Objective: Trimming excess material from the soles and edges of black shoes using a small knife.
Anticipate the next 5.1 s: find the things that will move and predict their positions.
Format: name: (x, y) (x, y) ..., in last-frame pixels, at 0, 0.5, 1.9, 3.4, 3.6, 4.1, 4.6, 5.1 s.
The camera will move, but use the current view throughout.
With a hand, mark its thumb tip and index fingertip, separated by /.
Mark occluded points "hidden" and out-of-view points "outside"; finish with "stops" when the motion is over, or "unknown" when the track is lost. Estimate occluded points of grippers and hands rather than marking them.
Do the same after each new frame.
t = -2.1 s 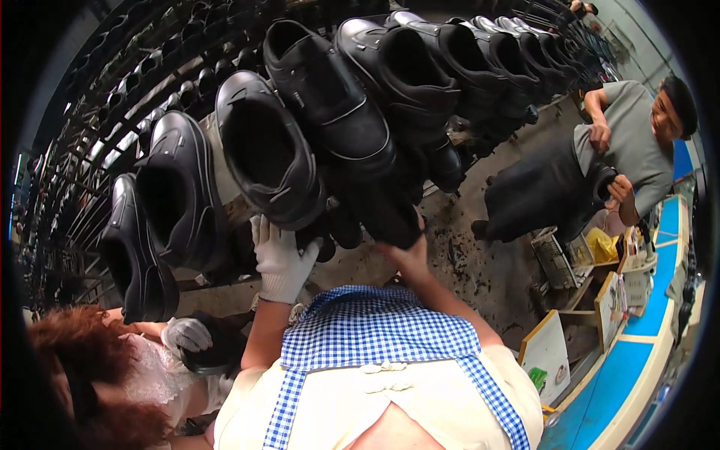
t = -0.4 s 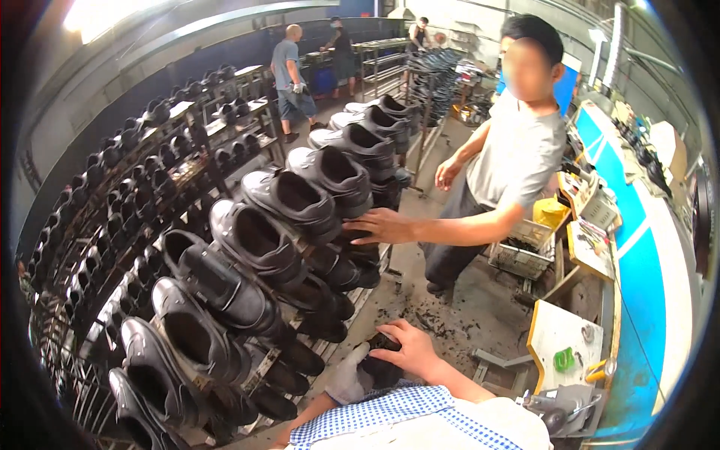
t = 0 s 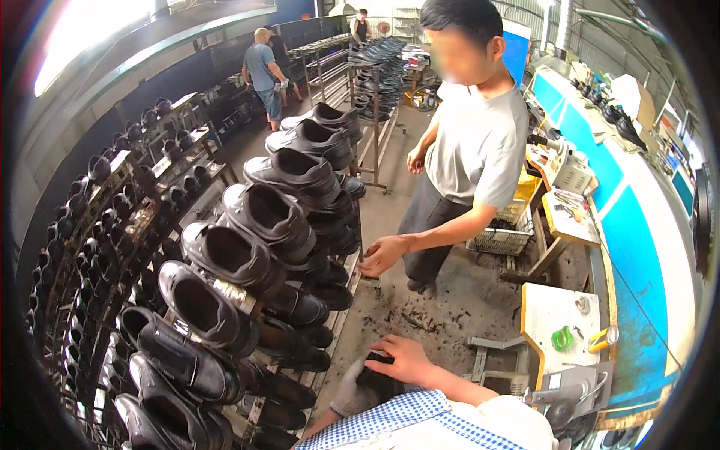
black shoe: (380, 377) (419, 319) (511, 297) (529, 312) stops
small trimming knife: hidden hidden hidden (552, 345) (550, 350) (547, 360) (546, 365) (546, 370)
flat metal tool: hidden hidden hidden (550, 326) (555, 328) (545, 340) (550, 323) (548, 344)
left hand: (362, 357)/(384, 354) (411, 305)/(421, 305) (519, 283)/(521, 289) (542, 314)/(541, 319) stops
right hand: (368, 363)/(373, 348) (420, 300)/(421, 290) (537, 295)/(532, 298) (552, 333)/(551, 333) (554, 337)/(554, 338) (548, 346)/(544, 345) (549, 329)/(549, 329) (549, 358)/(546, 357)

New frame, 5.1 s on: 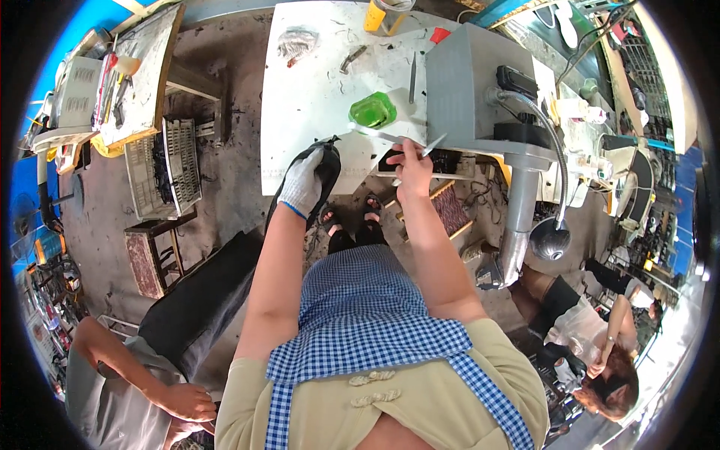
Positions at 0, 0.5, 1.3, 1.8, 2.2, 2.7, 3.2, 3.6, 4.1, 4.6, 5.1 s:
black shoe: (316, 172) (318, 173) (267, 323) (326, 421) (360, 442) (378, 449) (380, 448) (384, 445) outside (382, 435) (378, 439)
small trimming knife: (429, 148) (417, 136) hidden hidden hidden hidden hidden hidden hidden hidden hidden
left hand: (317, 153)/(326, 147) (320, 154)/(326, 149) (266, 322)/(275, 310) (318, 424)/(310, 409) (359, 440)/(344, 430) (378, 449)/(373, 440) outside/(374, 441) (389, 441)/(377, 431) outside/(373, 446) (375, 438)/(382, 415) (372, 442)/(375, 419)
right hand: (408, 139)/(402, 139) (399, 134)/(402, 127) (313, 297)/(282, 321) (318, 408)/(317, 415) (363, 439)/(347, 446) (373, 449)/outside (367, 447)/outside (382, 444)/outside (367, 448)/outside stops

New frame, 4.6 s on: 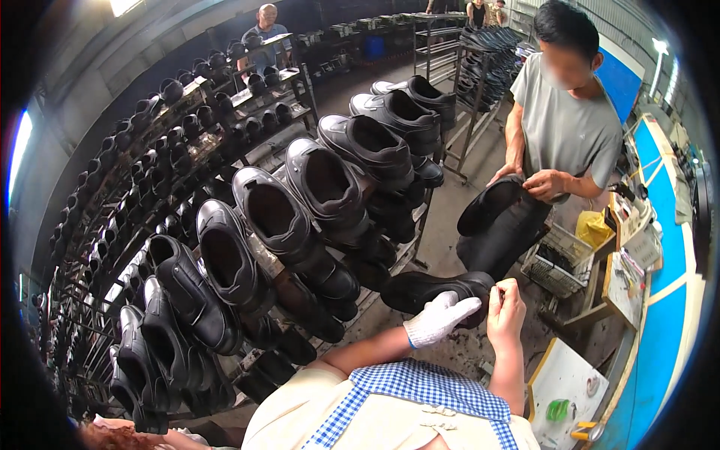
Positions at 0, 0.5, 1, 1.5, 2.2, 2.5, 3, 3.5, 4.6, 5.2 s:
black shoe: (436, 294) (437, 287) (435, 298) (463, 290) (452, 288) (452, 304) (477, 267) (466, 280) stops
small trimming knife: hidden hidden hidden (520, 290) (486, 294) (481, 310) (490, 307) (502, 304) stops
left hand: (475, 300)/(457, 316) (475, 294)/(461, 308) (473, 305)/(477, 307) (446, 305)/(467, 291) (479, 303)/(481, 298) (472, 299)/(483, 303) (471, 261)/(482, 255) (474, 302)/(484, 281) (476, 281)/(487, 272) (477, 283)/(485, 275)
right hand: (493, 289)/(499, 289) (489, 286)/(498, 286) (489, 293)/(495, 292) (500, 286)/(502, 285) (488, 304)/(493, 308) (481, 319)/(486, 321) (503, 317)/(518, 294) (496, 327)/(504, 304) stops

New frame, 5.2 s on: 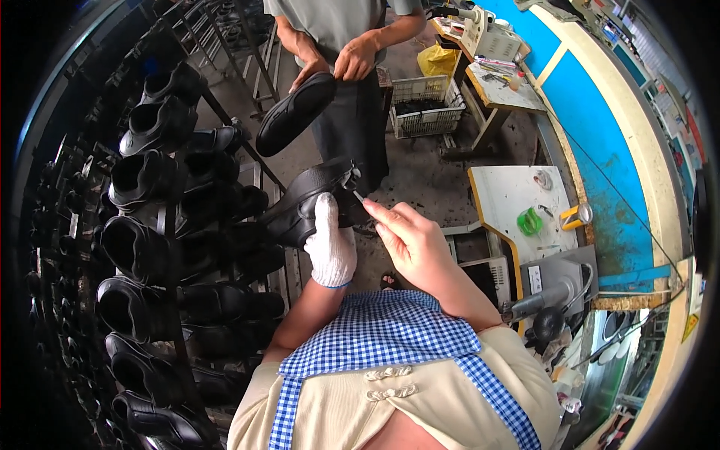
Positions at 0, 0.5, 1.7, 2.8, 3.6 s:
black shoe: (312, 202) (313, 204) (326, 204) (320, 210) (343, 219)
small trimming knife: (364, 201) (365, 201) (372, 198) (372, 200) (400, 178)
left hand: (323, 201)/(326, 186) (324, 204)/(329, 190) (324, 201)/(331, 188) (335, 204)/(335, 185) (365, 224)/(354, 201)
right hand: (379, 227)/(366, 201) (380, 227)/(367, 201) (390, 223)/(380, 200) (384, 228)/(374, 203) (387, 201)/(395, 182)

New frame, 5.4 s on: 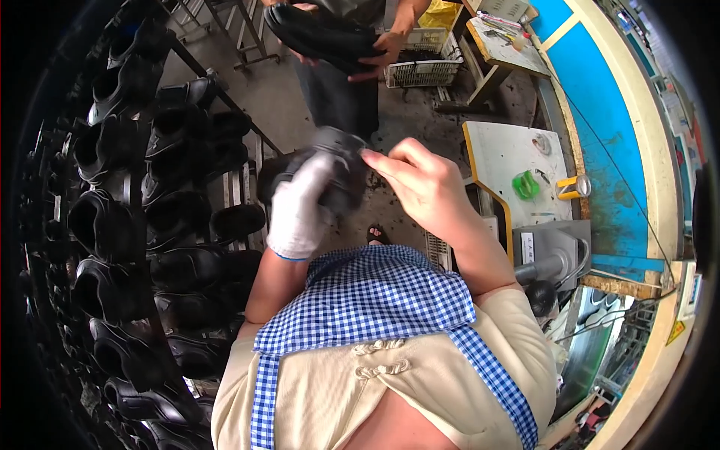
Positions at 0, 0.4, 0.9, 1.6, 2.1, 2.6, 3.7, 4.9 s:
black shoe: (323, 171) (328, 182) (331, 168) (330, 170) (329, 170) (337, 178) (320, 166) (381, 149)
small trimming knife: hidden (377, 159) (411, 141) (372, 163) (373, 163) (393, 143) hidden hidden
left hand: (340, 177)/(348, 165) (350, 183)/(359, 170) (308, 159)/(324, 148) (311, 165)/(328, 155) (314, 165)/(328, 155) (324, 166)/(345, 160) (259, 205)/(235, 183) (290, 188)/(305, 169)
right hand: (382, 172)/(365, 156) (375, 181)/(385, 163) (403, 175)/(405, 145) (398, 182)/(380, 164) (398, 181)/(381, 163) (393, 178)/(387, 141) (431, 124)/(387, 124) (436, 177)/(426, 132)

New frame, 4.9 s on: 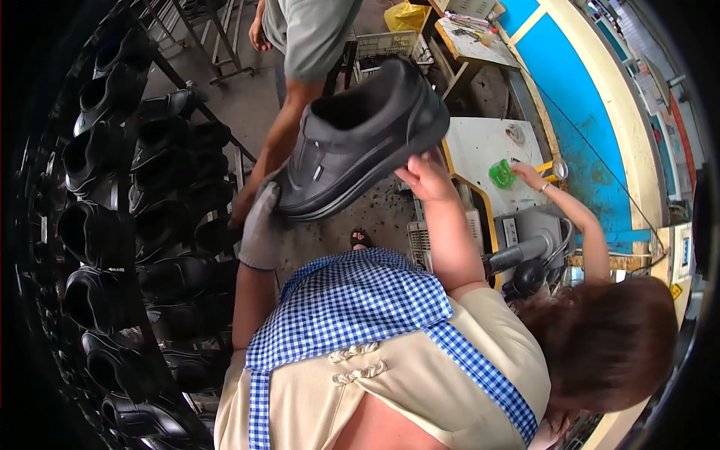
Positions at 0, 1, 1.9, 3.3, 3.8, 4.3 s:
black shoe: (358, 144) (309, 184) (288, 183) (277, 196) stops
small trimming knife: hidden (376, 159) (328, 166) (308, 167) (317, 172) (320, 175)
left hand: (272, 189)/(285, 171) (283, 185)/(294, 176) (308, 203)/(292, 170) (326, 201)/(320, 175) (330, 202)/(327, 185) (331, 209)/(329, 191)
right hand: (412, 165)/(400, 126) (375, 218)/(367, 157) (363, 175)/(327, 168) (334, 166)/(335, 162) (341, 176)/(342, 172) (343, 176)/(344, 171)

